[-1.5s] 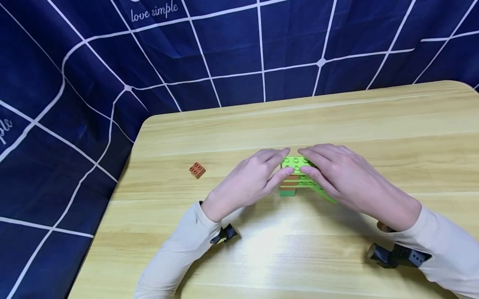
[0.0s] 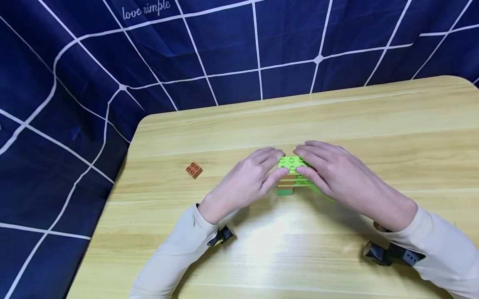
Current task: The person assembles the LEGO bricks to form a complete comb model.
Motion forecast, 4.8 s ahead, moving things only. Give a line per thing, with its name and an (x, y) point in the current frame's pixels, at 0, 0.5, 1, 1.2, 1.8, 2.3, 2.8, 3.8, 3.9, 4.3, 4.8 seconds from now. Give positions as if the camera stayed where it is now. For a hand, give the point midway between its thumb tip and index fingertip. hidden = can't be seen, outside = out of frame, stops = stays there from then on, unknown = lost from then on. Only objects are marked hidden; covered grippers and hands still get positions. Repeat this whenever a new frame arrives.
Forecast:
orange square brick: (194, 170) (194, 170) (194, 170) (194, 170) (193, 170) (193, 171) (199, 170) (229, 161) (230, 160) (234, 161) (252, 164)
left hand: (293, 163) (293, 163) (287, 160) (257, 157) (202, 175) (202, 172) (204, 170) (234, 161) (235, 161) (241, 161) (258, 163)

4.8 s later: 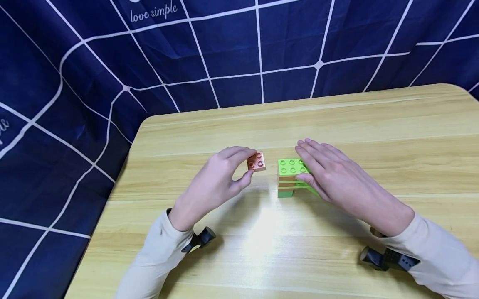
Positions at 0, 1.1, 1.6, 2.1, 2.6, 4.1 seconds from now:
orange square brick: (256, 162) (290, 161) stops
left hand: (261, 162) (295, 162) (293, 156) (295, 153) (294, 155) (292, 157)
right hand: (305, 162) (306, 163) (305, 156) (299, 153) (299, 157) (326, 157)

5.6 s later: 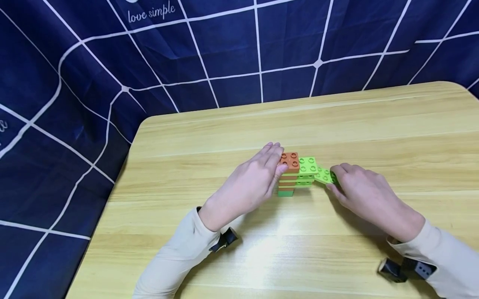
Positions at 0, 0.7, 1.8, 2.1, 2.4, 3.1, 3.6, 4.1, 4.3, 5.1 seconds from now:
lime green flat plate: (326, 176) (325, 154) (317, 149) (314, 149) (312, 150) (302, 157) stops
left hand: (292, 157) (293, 157) (292, 157) (293, 157) (292, 157) (293, 170) (293, 155) stops
right hand: (341, 182) (338, 157) (328, 150) (325, 149) (321, 149) (312, 155) (310, 158) (309, 157) (308, 154) (308, 150)

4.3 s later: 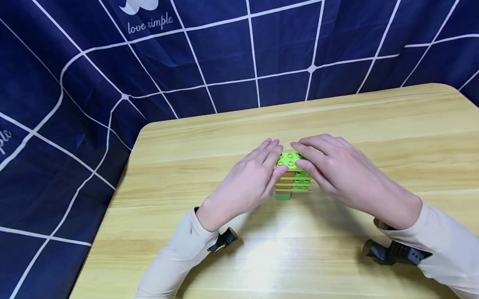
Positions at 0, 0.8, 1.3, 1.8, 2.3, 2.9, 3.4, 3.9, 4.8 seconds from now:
orange square brick: (287, 173) (287, 173) (287, 173) (290, 174) (280, 175) (277, 164) (274, 153) (280, 152) hidden
lime green flat plate: (294, 160) (295, 160) (294, 161) (295, 161) (291, 159) (288, 149) (287, 141) (289, 145) hidden
green and orange brick comb assembly: (290, 184) (290, 184) (290, 184) (291, 183) (288, 183) (286, 178) (284, 174) (286, 181) hidden
left hand: (291, 157) (289, 157) (289, 157) (290, 159) (287, 156) (284, 145) (288, 145) (293, 158) unknown

